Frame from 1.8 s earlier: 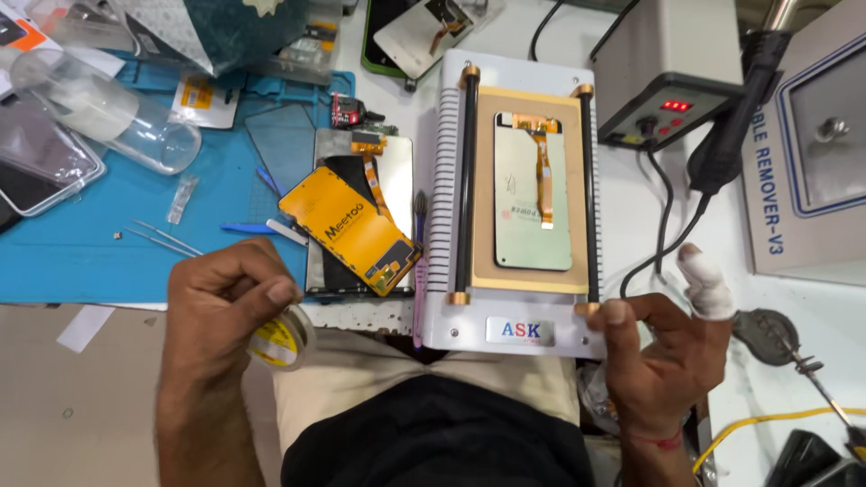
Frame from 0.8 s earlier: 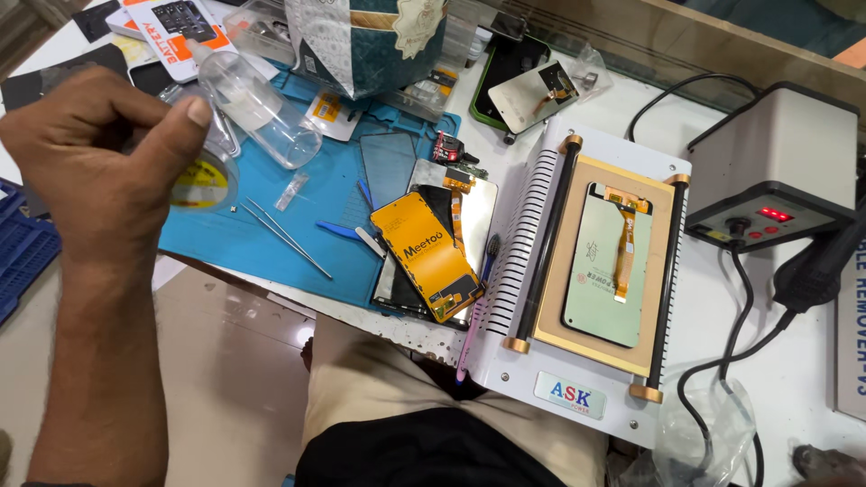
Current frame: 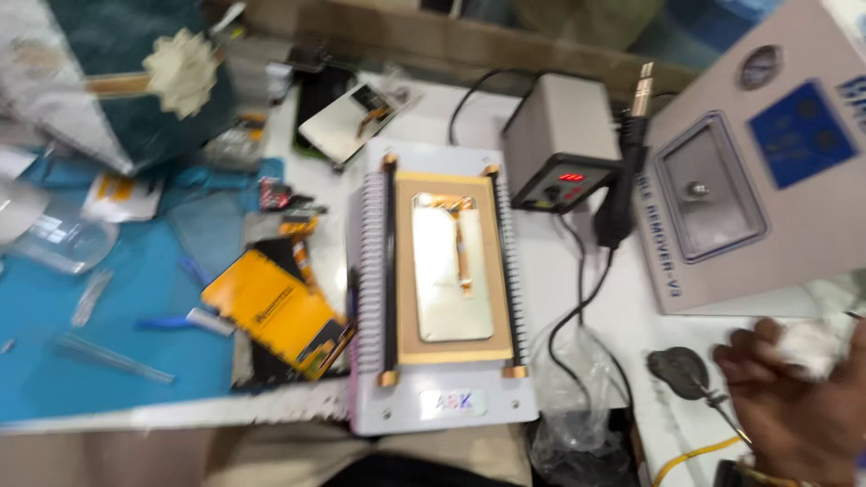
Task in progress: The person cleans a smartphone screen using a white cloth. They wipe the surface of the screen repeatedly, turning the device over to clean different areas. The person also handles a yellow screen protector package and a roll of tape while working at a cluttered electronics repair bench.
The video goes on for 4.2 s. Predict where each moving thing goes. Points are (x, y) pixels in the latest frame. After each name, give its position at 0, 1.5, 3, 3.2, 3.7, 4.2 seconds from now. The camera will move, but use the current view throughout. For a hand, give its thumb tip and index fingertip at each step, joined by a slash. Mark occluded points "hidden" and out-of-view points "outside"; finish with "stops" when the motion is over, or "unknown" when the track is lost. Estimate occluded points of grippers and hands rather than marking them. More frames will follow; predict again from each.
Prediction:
black phone screen with silver back: (452, 266) (462, 263) (460, 273) (445, 283) (419, 284) (420, 288)
white cleaning cloth: (809, 348) (577, 338) (583, 332) (583, 331) (587, 325) (588, 321)
left hand: (172, 228)/(156, 243) (471, 278)/(441, 234) (468, 192)/(455, 217) (433, 204)/(425, 226) (307, 283)/(318, 314) (361, 325)/(386, 220)
right hand: (819, 311)/(748, 334) (563, 341)/(565, 331) (569, 334)/(572, 321) (569, 334)/(572, 322) (570, 328)/(573, 317) (573, 321)/(576, 311)

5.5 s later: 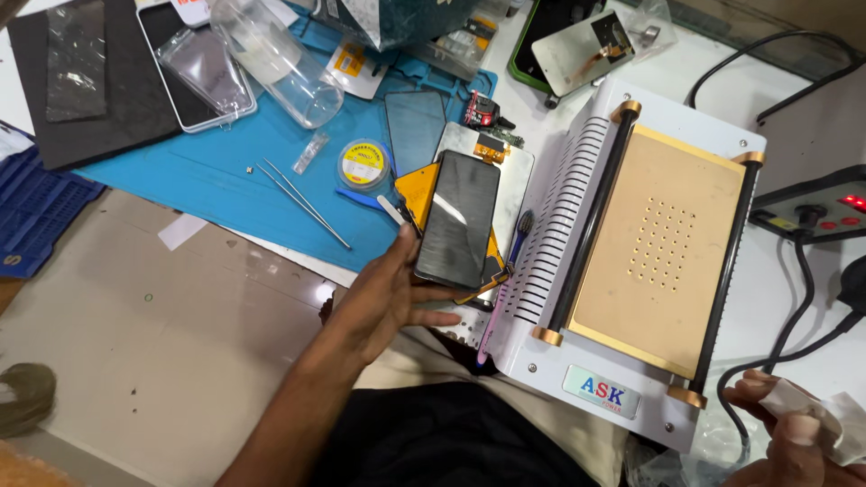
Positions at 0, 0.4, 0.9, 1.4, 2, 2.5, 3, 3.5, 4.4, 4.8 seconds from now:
white cleaning cloth: (805, 410) (759, 437) (502, 444) (453, 383) (403, 308) (409, 311) (415, 323) (429, 363) (498, 445) (532, 485)
left hand: (411, 231)/(449, 245) (382, 268)/(381, 241) (455, 273)/(427, 225) (453, 394)/(467, 352) (402, 307)/(401, 282) (407, 306)/(406, 282) (411, 320)/(413, 293) (442, 363)/(446, 342) outside (495, 459)/(529, 460)
right hand: (788, 413)/(767, 410) (735, 420)/(710, 404) (497, 446)/(481, 423) (445, 435)/(439, 394) (570, 357)/(542, 437) (593, 369)/(591, 454) (677, 368)/(676, 435) (710, 408)/(680, 468) outside/(577, 484) (536, 486)/(515, 454)

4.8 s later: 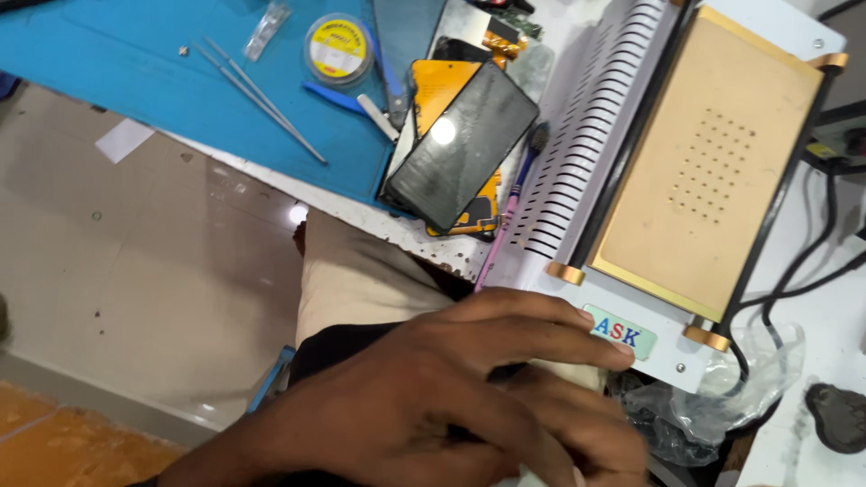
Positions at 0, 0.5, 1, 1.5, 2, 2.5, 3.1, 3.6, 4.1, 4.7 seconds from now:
black phone screen with silver back: (461, 146) (475, 132) (476, 121) (423, 179) (429, 189) (455, 189) (452, 195) (453, 199) (460, 198) (464, 205)
white cleaning cloth: (541, 478) (493, 401) (505, 405) (477, 334) (473, 276) (478, 278) (483, 275) (484, 278) (501, 262) (533, 232)
left hand: (510, 469)/(558, 483) (481, 212)/(458, 109) (466, 187)/(431, 74) (407, 242)/(417, 143) (428, 256)/(415, 147) (449, 262)/(427, 143) (451, 270)/(435, 151) (454, 274)/(438, 152) (458, 285)/(433, 145) (463, 299)/(438, 149)
right hand: (537, 463)/(511, 419) (473, 407)/(477, 400) (481, 411)/(485, 408) (468, 344)/(460, 301) (442, 329)/(461, 258) (445, 323)/(464, 257) (451, 325)/(467, 248) (459, 325)/(466, 253) (463, 317)/(495, 225) (471, 301)/(537, 187)

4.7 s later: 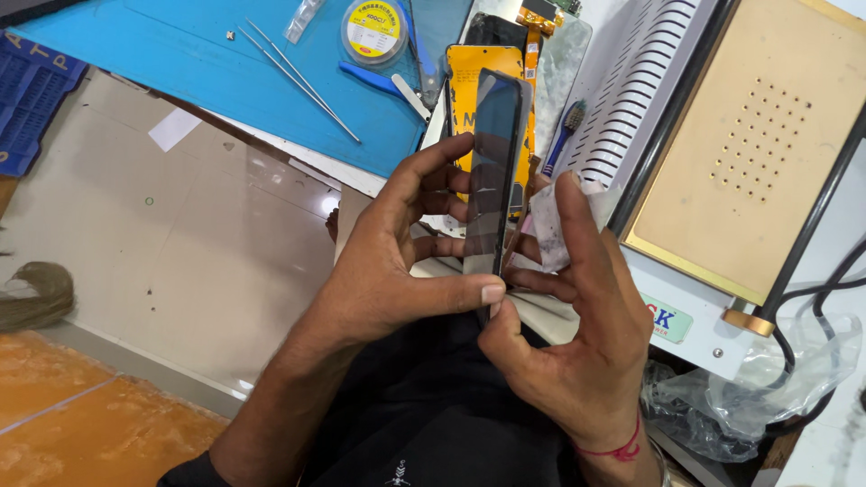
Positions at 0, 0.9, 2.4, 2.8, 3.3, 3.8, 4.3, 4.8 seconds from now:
black phone screen with silver back: (492, 196) (500, 204) (549, 221) (562, 211) (555, 234) (547, 239) (553, 248) (564, 259)
white cleaning cloth: (566, 223) (599, 221) (722, 203) (754, 222) (738, 201) (711, 199) (718, 227) (738, 236)
left hand: (492, 293)/(466, 140) (499, 296)/(478, 143) (522, 316)/(516, 145) (521, 299)/(521, 141) (507, 291)/(558, 169) (461, 279)/(586, 206) (493, 271)/(619, 242) (503, 271)/(611, 254)
right hand: (501, 296)/(570, 176) (526, 278)/(604, 175) (664, 240)/(759, 140) (691, 243)/(793, 150) (674, 254)/(743, 136) (678, 260)/(703, 140) (686, 258)/(668, 207) (694, 267)/(697, 223)

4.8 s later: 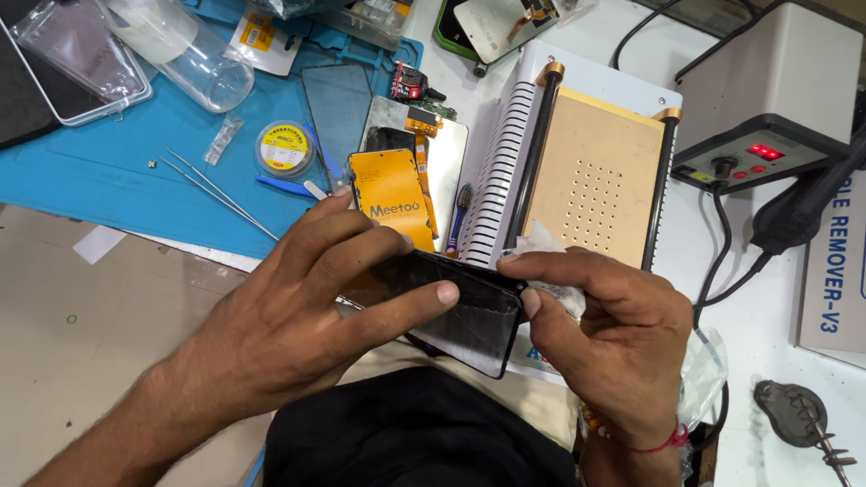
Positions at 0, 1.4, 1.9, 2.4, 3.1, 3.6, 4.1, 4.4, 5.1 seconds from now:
black phone screen with silver back: (436, 306) (437, 293) (427, 282) (435, 307) (452, 326) (458, 331) (452, 328) (469, 319) (468, 337)
white cleaning cloth: (548, 271) (553, 262) (533, 291) (531, 319) (548, 324) (558, 321) (548, 315) (557, 321) (556, 354)
left hand: (398, 324)/(451, 295) (398, 313)/(444, 279) (391, 317)/(470, 335) (428, 345)/(491, 380) (445, 385)/(475, 394) (463, 392)/(462, 397) (452, 387)/(465, 387) (483, 412)/(475, 414) (496, 473)/(515, 437)
right hand: (529, 297)/(521, 266) (526, 298)/(526, 248) (530, 324)/(506, 283) (539, 361)/(500, 314) (522, 352)/(515, 333) (530, 348)/(523, 333) (534, 353)/(519, 322) (559, 369)/(536, 328) (687, 404)/(526, 311)

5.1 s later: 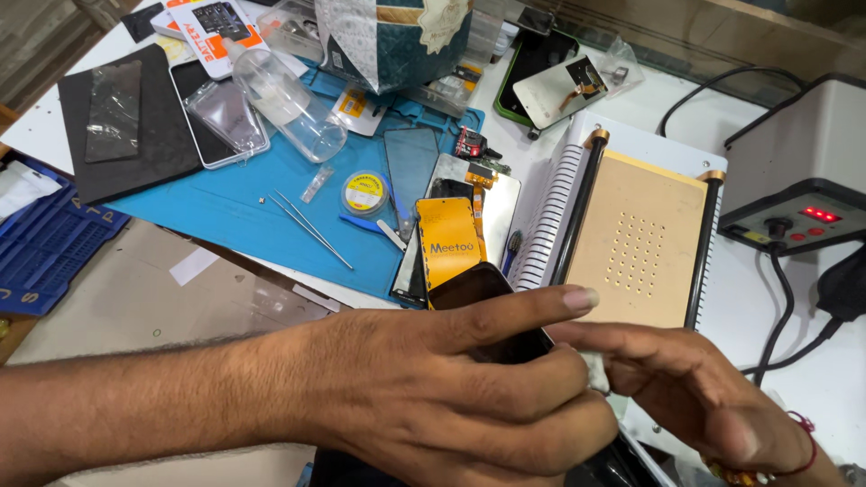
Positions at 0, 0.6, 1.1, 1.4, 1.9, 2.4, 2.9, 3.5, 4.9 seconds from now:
black phone screen with silver back: (514, 345) (543, 382) (548, 388) (548, 384) (559, 395) (574, 440) (584, 438) (586, 431) (576, 410)
white cleaning cloth: (595, 371) (549, 312) (552, 316) (547, 311) (554, 307) (576, 332) (576, 337) (573, 328) (564, 298)
left hand: (540, 447)/(556, 419) (534, 445)/(575, 452) (532, 452)/(574, 457) (528, 443)/(560, 450) (528, 449)/(575, 466) (497, 431)/(527, 470) (521, 425)/(554, 473) (529, 431)/(566, 482) (536, 434)/outside
right hand: (718, 411)/(568, 335) (604, 387)/(510, 288) (599, 393)/(505, 289) (595, 380)/(511, 286) (619, 373)/(518, 282) (624, 384)/(569, 363) (629, 381)/(586, 366) (617, 381)/(582, 358) (603, 380)/(530, 274)

